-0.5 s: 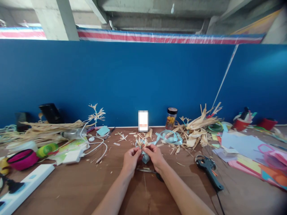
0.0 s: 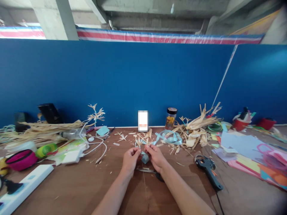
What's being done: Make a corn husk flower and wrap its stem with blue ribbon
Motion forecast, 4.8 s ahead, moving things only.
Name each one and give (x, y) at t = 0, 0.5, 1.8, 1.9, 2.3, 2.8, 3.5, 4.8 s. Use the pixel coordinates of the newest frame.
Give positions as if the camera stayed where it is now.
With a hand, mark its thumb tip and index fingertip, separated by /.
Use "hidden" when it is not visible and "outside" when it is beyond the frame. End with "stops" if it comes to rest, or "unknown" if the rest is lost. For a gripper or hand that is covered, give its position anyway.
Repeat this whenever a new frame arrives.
corn husk flower on long wire stem: (139, 143) (139, 143) (138, 142) (138, 142) (137, 142) (135, 143) (131, 147) (126, 148)
small corn husk flower: (147, 142) (146, 144) (147, 142) (147, 142) (147, 141) (145, 142) (144, 146) (147, 154)
light blue ribbon strip: (145, 158) (144, 158) (145, 157) (144, 157) (144, 157) (140, 156) (137, 155) (135, 152)
left hand: (142, 149)/(141, 149) (142, 149)/(141, 148) (141, 149)/(140, 148) (141, 149)/(140, 148) (140, 149)/(139, 148) (134, 150)/(134, 149) (129, 153)/(130, 153) (148, 160)/(148, 158)
right hand: (147, 145)/(146, 150) (146, 147)/(144, 147) (148, 144)/(147, 146) (149, 144)/(147, 145) (148, 144)/(147, 145) (146, 148)/(146, 148) (148, 151)/(147, 151) (150, 161)/(148, 162)

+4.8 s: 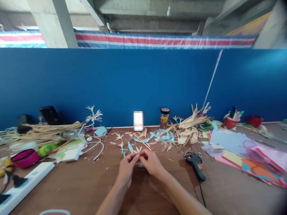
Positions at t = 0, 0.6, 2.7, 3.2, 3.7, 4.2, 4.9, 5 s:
small corn husk flower: (139, 150) (142, 152) hidden hidden (148, 164) (134, 155) (132, 150) (132, 149)
right hand: (141, 157)/(140, 158) (157, 155)/(155, 153) (100, 157)/(100, 157) (97, 162)/(97, 161) (117, 145)/(116, 146) (147, 143)/(148, 142) (138, 156)/(135, 155) (138, 157)/(135, 154)

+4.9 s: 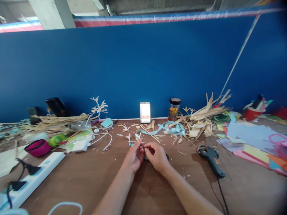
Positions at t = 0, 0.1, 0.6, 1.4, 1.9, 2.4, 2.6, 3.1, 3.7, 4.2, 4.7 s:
left hand: (141, 141)/(140, 140) (140, 141)/(141, 141) (140, 141)/(141, 141) (141, 141)/(142, 141) (142, 142)/(143, 142) (142, 142)/(143, 142) (142, 143)/(143, 142) (144, 143)/(145, 143) stops

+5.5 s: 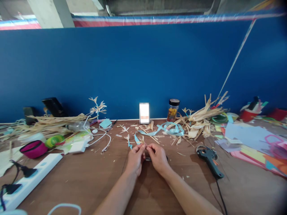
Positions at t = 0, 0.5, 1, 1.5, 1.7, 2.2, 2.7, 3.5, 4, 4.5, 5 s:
corn husk flower on long wire stem: (128, 139) (128, 139) (128, 139) (127, 139) (128, 139) (129, 136) (139, 138) (142, 140) stops
small corn husk flower: (144, 142) (146, 138) (150, 137) (148, 137) stops
light blue ribbon strip: (136, 139) (136, 139) (136, 139) (136, 139) (136, 139) (138, 147) (149, 150) (148, 148) (147, 146) stops
left hand: (147, 145)/(146, 145) (143, 143)/(142, 140) (125, 146)/(126, 147) (127, 147)/(127, 149) (128, 142)/(128, 146) (129, 142)/(131, 145) (145, 143)/(144, 145) (146, 146)/(146, 146) (145, 145)/(143, 144) stops
right hand: (148, 147)/(146, 149) (150, 145)/(146, 145) (152, 144)/(150, 143) (150, 145)/(148, 144) (150, 145)/(148, 144) (150, 145)/(147, 145) (149, 143)/(148, 142) (149, 145)/(147, 145) (151, 145)/(149, 145) (147, 148)/(148, 147) (148, 149)/(149, 147)

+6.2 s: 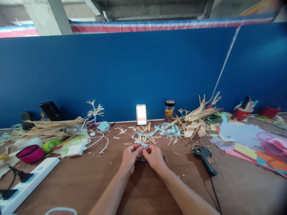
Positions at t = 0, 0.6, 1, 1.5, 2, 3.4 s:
right hand: (144, 150)/(144, 153) (144, 150)/(144, 154) (145, 151)/(145, 152) (143, 152)/(144, 152) (144, 148)/(143, 149) (147, 143)/(149, 144)

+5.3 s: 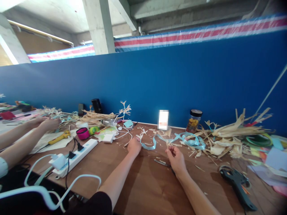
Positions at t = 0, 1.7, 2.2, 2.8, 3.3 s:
light blue ribbon strip: (151, 146) (145, 146) stops

